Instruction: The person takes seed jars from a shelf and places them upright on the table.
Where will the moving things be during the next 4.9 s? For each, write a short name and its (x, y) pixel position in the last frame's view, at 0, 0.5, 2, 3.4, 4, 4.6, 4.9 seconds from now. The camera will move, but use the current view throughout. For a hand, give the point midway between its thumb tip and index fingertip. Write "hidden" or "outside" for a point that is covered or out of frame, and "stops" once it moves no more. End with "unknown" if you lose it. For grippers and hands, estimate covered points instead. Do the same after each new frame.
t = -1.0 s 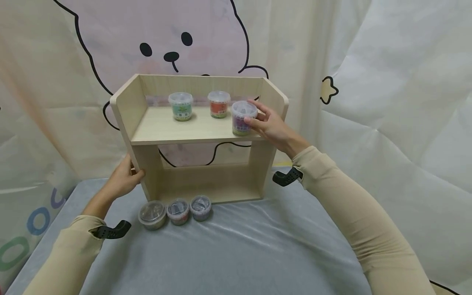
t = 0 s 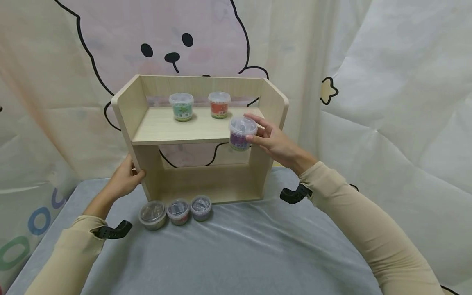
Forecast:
seed jar with purple label: (242, 134) (238, 147) (229, 189) (223, 206) stops
right hand: (249, 126) (245, 141) (234, 186) (228, 204) (227, 204) (229, 202) (235, 191)

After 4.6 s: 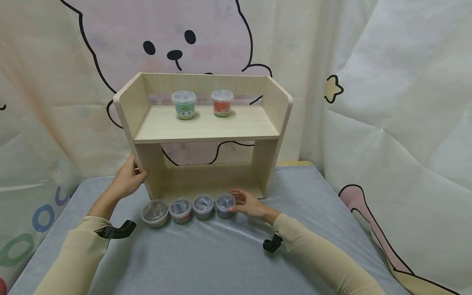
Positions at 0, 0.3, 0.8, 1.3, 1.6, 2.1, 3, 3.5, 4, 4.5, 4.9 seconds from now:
right hand: (231, 201) (237, 191) (238, 178) (236, 167) (239, 150) (241, 121) (237, 95) (231, 93) (229, 94) (228, 97) (232, 93)

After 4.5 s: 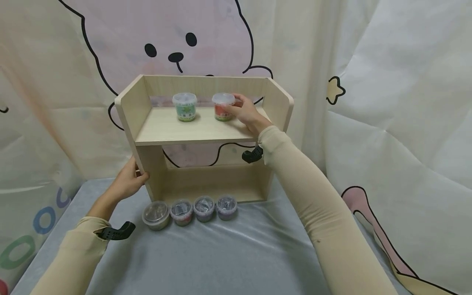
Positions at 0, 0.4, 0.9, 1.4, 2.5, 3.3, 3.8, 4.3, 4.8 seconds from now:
seed jar with red label: (223, 107) (228, 104) (230, 111) (237, 122) (245, 157) (247, 178) (250, 185) (248, 196) (248, 202)
right hand: (229, 98) (233, 95) (233, 103) (239, 117) (248, 155) (250, 176) (253, 184) (252, 195) (251, 202)

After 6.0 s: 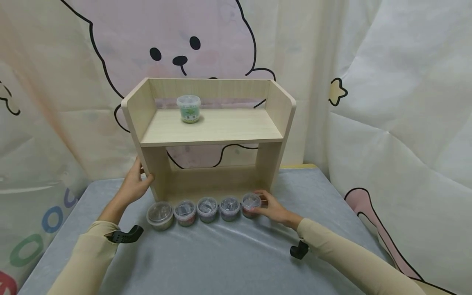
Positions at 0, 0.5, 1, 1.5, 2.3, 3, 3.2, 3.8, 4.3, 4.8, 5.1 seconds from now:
right hand: (255, 202) (262, 192) (258, 180) (244, 170) (221, 147) (205, 108) (202, 102) (197, 97) (196, 98) (195, 100) (193, 100)

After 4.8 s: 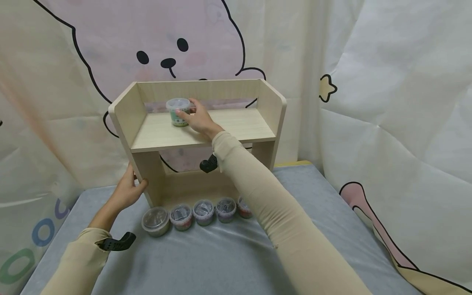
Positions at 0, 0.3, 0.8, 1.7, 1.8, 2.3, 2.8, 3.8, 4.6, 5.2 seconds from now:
seed jar with green label: (178, 112) (179, 112) (180, 113) (203, 122) (207, 125) (226, 143) (244, 156) (272, 175) (275, 186) (273, 197)
right hand: (185, 103) (183, 103) (184, 104) (209, 112) (213, 116) (231, 134) (249, 151) (274, 173) (278, 184) (277, 195)

